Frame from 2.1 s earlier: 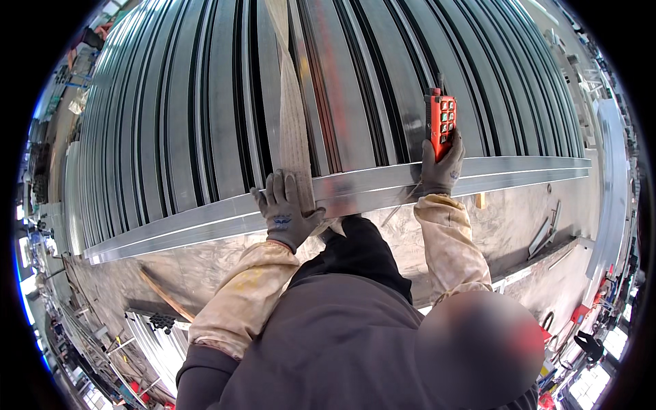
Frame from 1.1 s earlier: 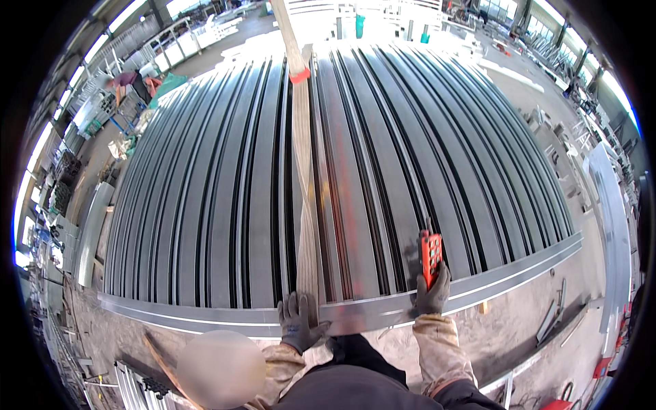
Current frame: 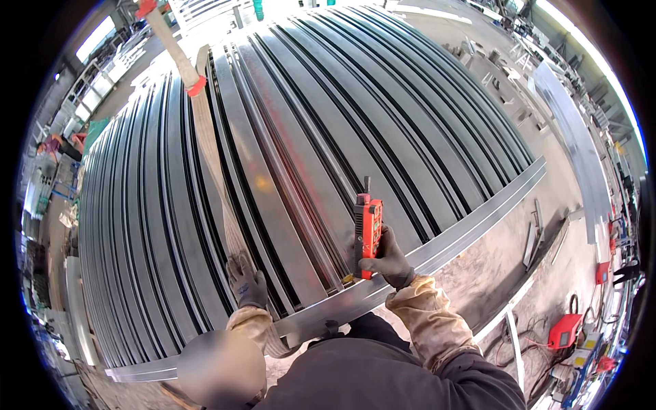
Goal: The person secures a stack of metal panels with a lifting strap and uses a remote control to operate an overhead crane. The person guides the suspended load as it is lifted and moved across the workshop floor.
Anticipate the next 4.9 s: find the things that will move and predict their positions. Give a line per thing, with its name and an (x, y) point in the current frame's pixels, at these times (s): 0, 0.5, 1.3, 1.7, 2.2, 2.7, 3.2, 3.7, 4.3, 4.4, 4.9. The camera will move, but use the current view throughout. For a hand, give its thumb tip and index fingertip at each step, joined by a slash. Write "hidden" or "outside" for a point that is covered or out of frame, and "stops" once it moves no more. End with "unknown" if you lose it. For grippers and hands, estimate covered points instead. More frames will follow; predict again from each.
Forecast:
red crane remote control: (369, 234) (353, 221) (368, 272) (367, 269) (371, 265) (394, 248) stops
beige lifting strap: (212, 164) (211, 156) (200, 160) (196, 176) (194, 176) (186, 168) (184, 165) (179, 164) (172, 159) (172, 160) (167, 156)
left hand: (257, 273)/(241, 253) (256, 275)/(238, 254) (263, 269)/(237, 249) (278, 307)/(243, 289) (283, 316)/(245, 301) (273, 311)/(237, 303) (270, 309)/(236, 300) (268, 307)/(232, 296) (263, 304)/(226, 294) stops
right hand: (361, 263)/(368, 225) (367, 197)/(346, 192) (376, 248)/(365, 243) (375, 246)/(364, 242) (376, 241)/(366, 240) (395, 224)/(386, 226) (393, 224)/(384, 229) (391, 225)/(384, 231) (390, 227)/(383, 232) stops

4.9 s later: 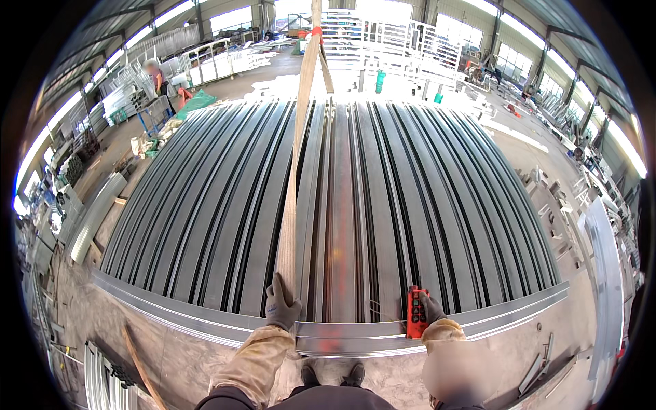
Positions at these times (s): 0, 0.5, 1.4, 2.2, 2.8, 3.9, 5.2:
red crane remote control: (417, 313) (417, 316) (416, 317) (418, 316) (419, 318) (412, 330) (409, 329)
beige lifting strap: (296, 156) (294, 153) (292, 154) (296, 166) (300, 155) (296, 174) (270, 147)
large slatted metal panel: (336, 209) (334, 206) (333, 202) (329, 209) (327, 203) (335, 213) (374, 227)
left hand: (297, 302)/(273, 274) (296, 304)/(272, 276) (294, 305)/(271, 274) (300, 299)/(276, 268) (300, 298)/(278, 268) (295, 297)/(275, 267) (264, 290)/(250, 256)
right hand: (421, 291)/(414, 297) (420, 294)/(412, 301) (416, 296)/(411, 302) (418, 296)/(413, 302) (420, 298)/(413, 303) (412, 311)/(400, 313) (415, 311)/(408, 307)

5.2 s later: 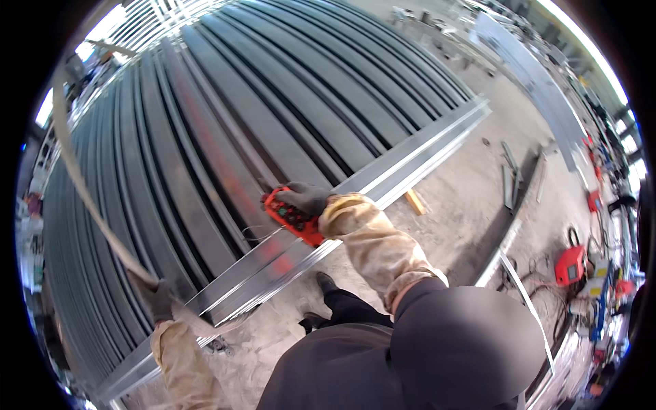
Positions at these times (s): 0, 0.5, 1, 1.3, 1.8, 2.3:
beige lifting strap: (78, 179) (80, 185) (94, 184) (93, 178) (93, 171) (99, 166)
large slatted metal panel: (220, 154) (200, 157) (174, 161) (172, 163) (178, 159) (183, 157)
left hand: (159, 285)/(129, 269) (166, 287)/(132, 272) (175, 280)/(139, 268) (179, 282)/(144, 272) (182, 288)/(149, 278) (182, 280)/(154, 275)
right hand: (276, 195)/(279, 197) (282, 197)/(277, 198) (290, 194)/(281, 195) (289, 194)/(282, 194) (289, 200)/(285, 202) (293, 195)/(290, 193)

